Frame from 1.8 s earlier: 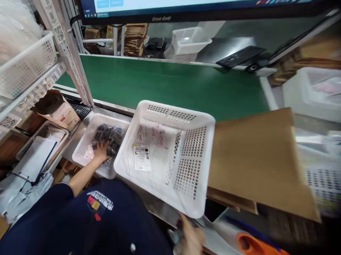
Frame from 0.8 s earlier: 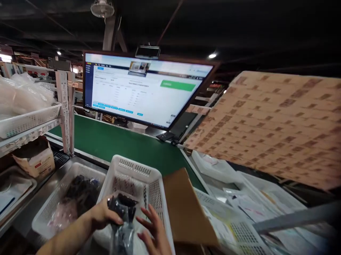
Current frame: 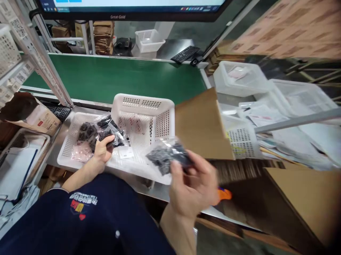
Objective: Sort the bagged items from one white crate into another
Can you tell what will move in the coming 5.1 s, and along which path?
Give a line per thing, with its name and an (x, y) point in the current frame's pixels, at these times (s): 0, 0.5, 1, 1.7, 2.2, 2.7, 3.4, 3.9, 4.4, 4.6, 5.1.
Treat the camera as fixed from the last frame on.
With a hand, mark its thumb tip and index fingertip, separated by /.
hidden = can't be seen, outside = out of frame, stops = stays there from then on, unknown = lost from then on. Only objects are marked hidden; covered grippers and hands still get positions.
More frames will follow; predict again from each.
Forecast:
bagged black item: (168, 156) (143, 123) (143, 123) (143, 123) (143, 123) (143, 123) (143, 123) (143, 123) hidden hidden hidden
bagged black item: (113, 135) (120, 140) (126, 136) (128, 128) (128, 128) (128, 128) (128, 128) (128, 128) hidden hidden hidden
bagged black item: (105, 125) (109, 132) (119, 150) (156, 153) (137, 152) hidden hidden hidden hidden hidden hidden
bagged gray patterned item: hidden hidden hidden hidden hidden (94, 145) (118, 150) (140, 153) hidden hidden hidden
bagged black item: hidden hidden hidden hidden (96, 132) (89, 129) (106, 135) (101, 134) (138, 138) (136, 141) (136, 141)
left hand: (116, 136)/(110, 128) (116, 139)/(112, 137) (126, 153)/(129, 141) (113, 142)/(112, 122) (101, 142)/(99, 135) (96, 133)/(90, 126) (118, 139)/(111, 127) (105, 129)/(98, 126) (108, 129)/(107, 120) (102, 129)/(95, 121) (98, 131)/(95, 128)
right hand: (172, 157)/(183, 148) (129, 144)/(127, 141) (130, 141)/(134, 132) (151, 151)/(175, 135) (154, 154)/(180, 140) (113, 142)/(122, 125) (127, 145)/(141, 128) (140, 143)/(145, 144) (136, 144)/(153, 130) (151, 146)/(180, 131) (150, 151)/(169, 137)

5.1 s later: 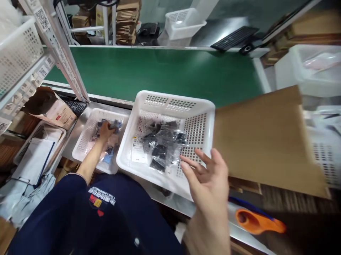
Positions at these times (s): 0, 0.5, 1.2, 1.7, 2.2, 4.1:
bagged gray patterned item: (111, 127) (118, 136) (134, 137) (136, 142) (139, 147) (166, 162)
left hand: (113, 129)/(111, 126) (120, 142)/(113, 133) (129, 143)/(122, 140) (128, 140)/(124, 142) (131, 146)/(128, 142) (108, 143)/(114, 137)
right hand: (179, 162)/(206, 147) (118, 149)/(128, 122) (138, 148)/(141, 145) (147, 146)/(166, 123) (132, 151)/(138, 145) (123, 147)/(130, 122)

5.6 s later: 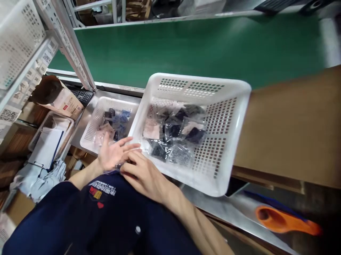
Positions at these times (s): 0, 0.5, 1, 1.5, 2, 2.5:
bagged navy item: (115, 169) (146, 144) stops
bagged pink item: (103, 135) (105, 136) (114, 135) (135, 132) (214, 150) hidden
bagged pink item: hidden hidden hidden (112, 120) (119, 121) (126, 123)
left hand: (109, 128)/(129, 137) (115, 137)/(110, 132) unknown
right hand: (121, 168)/(121, 172) (183, 158)/(201, 135) (174, 156)/(180, 138) (133, 135)/(130, 126) (203, 143)/(185, 145) (156, 144)/(190, 109)

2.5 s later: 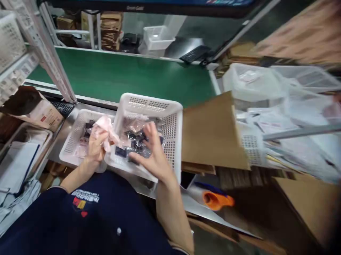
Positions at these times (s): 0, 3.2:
bagged pink item: (105, 132) (139, 133)
left hand: (112, 133)/(105, 126) (109, 158)/(111, 151)
right hand: (129, 149)/(149, 120) (132, 149)/(133, 140)

